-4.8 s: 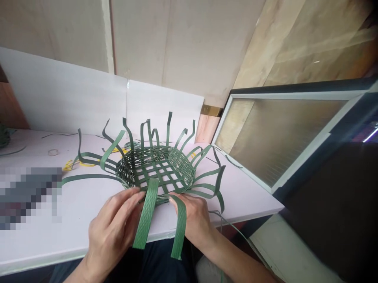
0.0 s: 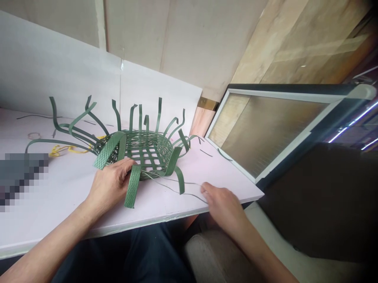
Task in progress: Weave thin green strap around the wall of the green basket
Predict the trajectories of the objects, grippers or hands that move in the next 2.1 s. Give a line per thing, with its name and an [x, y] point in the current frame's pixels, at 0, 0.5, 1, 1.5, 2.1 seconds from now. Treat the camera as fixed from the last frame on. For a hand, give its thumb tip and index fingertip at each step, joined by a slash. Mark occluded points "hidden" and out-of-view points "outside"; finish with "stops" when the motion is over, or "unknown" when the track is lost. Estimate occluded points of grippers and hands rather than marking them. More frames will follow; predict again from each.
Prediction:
thin green strap: [189, 183] [239, 179] [198, 193] [153, 193] [163, 166]
left hand: [133, 173]/[134, 174] [134, 173]/[136, 175] [133, 173]/[135, 174] [137, 172]/[141, 173] [140, 175]/[142, 176]
right hand: [209, 194]/[202, 196] [281, 205]/[279, 198] [164, 201]/[163, 186] [162, 202]/[156, 211] [175, 155]/[180, 163]

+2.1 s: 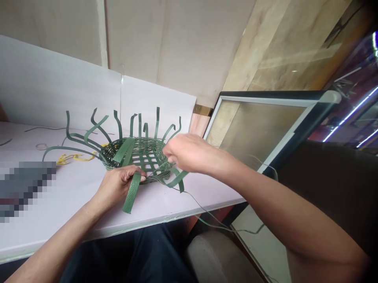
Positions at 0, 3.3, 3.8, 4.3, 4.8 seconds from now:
green woven basket: [139, 160] [138, 165] [139, 168] [145, 161] [145, 161]
thin green strap: [162, 167] [199, 178] [209, 172] [218, 179] [220, 184]
right hand: [172, 157]/[177, 164] [164, 193]/[154, 179] [161, 192]/[155, 183] [158, 187]/[153, 187] [157, 189]/[151, 187]

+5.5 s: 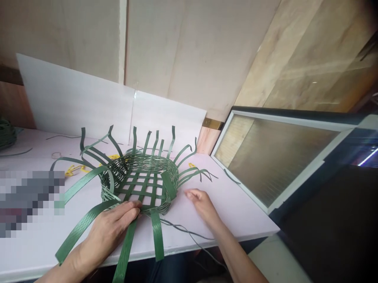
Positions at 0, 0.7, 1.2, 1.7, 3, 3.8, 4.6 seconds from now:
green woven basket: [141, 184] [135, 184] [134, 183] [137, 183] [135, 185] stops
thin green strap: [183, 229] [183, 229] [183, 229] [213, 255] [219, 266] [164, 227] [102, 266]
left hand: [132, 215]/[139, 218] [133, 207]/[139, 211] [128, 210]/[135, 214] [132, 213]/[135, 212] [140, 216]/[140, 215] [140, 213]/[137, 216] [137, 212]/[137, 215]
right hand: [184, 192]/[181, 192] [169, 177]/[164, 165] [179, 189]/[178, 197] [156, 220]/[154, 229] [156, 210]/[156, 221] [167, 247]/[160, 246] outside

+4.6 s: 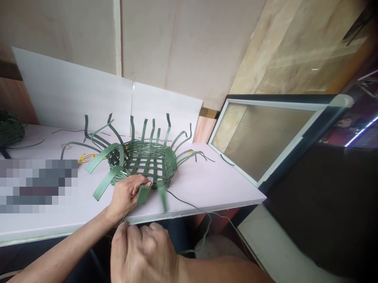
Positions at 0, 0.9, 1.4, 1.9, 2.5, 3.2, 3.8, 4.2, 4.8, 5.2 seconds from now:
thin green strap: [131, 211] [210, 214] [210, 200] [210, 187] [209, 168] [229, 184] [229, 177] [245, 193] [196, 163] [220, 179]
left hand: [149, 184]/[148, 187] [151, 183]/[151, 185] [149, 185]/[151, 182] [147, 205]/[156, 184] [149, 187]/[160, 184] [153, 185]/[162, 182] [162, 185]/[162, 184] [161, 183]/[162, 186] stops
right hand: [121, 245]/[120, 226] [168, 190]/[168, 184] [169, 186]/[160, 179] [170, 185]/[162, 180] [168, 185]/[161, 181] [171, 182]/[165, 177] [175, 185]/[172, 187] [191, 188]/[187, 198] [204, 157]/[207, 162] [171, 185]/[173, 172]

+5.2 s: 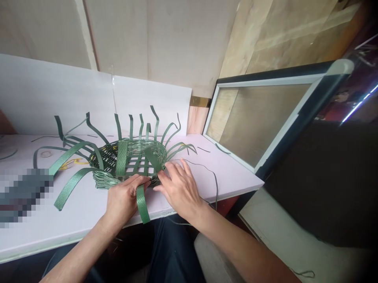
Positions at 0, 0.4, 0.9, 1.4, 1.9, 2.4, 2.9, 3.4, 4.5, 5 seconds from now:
green woven basket: [130, 164] [136, 162] [141, 162] [141, 162] [143, 161] [143, 162] [142, 161] [143, 161] [155, 159] [158, 160]
thin green strap: [210, 171] [204, 196] [202, 190] [202, 189] [210, 186] [233, 185] [177, 167] [204, 196] [214, 183] [216, 184]
left hand: [144, 183]/[149, 182] [142, 183]/[142, 182] [127, 196]/[130, 175] [142, 186]/[141, 171] [148, 178]/[149, 178] [152, 177]/[149, 179] [151, 176]/[149, 179] [152, 176]/[148, 182] [163, 178]/[163, 174] [159, 171]/[153, 177]
right hand: [158, 183]/[159, 169] [158, 180]/[155, 177] [157, 180]/[151, 178] [156, 180]/[152, 179] [167, 174]/[163, 178] [184, 169]/[179, 178] [185, 172]/[183, 175] [166, 175]/[162, 170] [166, 177]/[163, 184] [162, 180]/[161, 183]

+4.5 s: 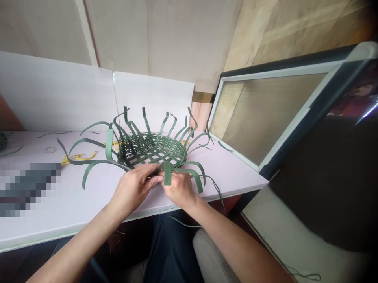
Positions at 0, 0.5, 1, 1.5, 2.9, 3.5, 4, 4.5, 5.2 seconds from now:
green woven basket: [152, 155] [156, 157] [156, 158] [156, 158] [158, 155] [158, 156] stops
thin green strap: [213, 181] [216, 182] [216, 183] [215, 186] [187, 189] [205, 255] [202, 246] [203, 239] [206, 254]
left hand: [159, 174]/[160, 170] [156, 167]/[150, 174] [159, 171]/[156, 175] [158, 170]/[155, 174] [159, 173]/[157, 175] [159, 173]/[155, 178] [145, 184]/[149, 178] [162, 181]/[169, 173] [151, 182]/[161, 182]
right hand: [163, 174]/[161, 181] [159, 177]/[159, 180] [161, 176]/[160, 179] [168, 176]/[164, 179] [211, 194]/[200, 196] [170, 179]/[167, 174] [174, 179]/[170, 181] [175, 178]/[171, 182] [164, 184]/[163, 179]

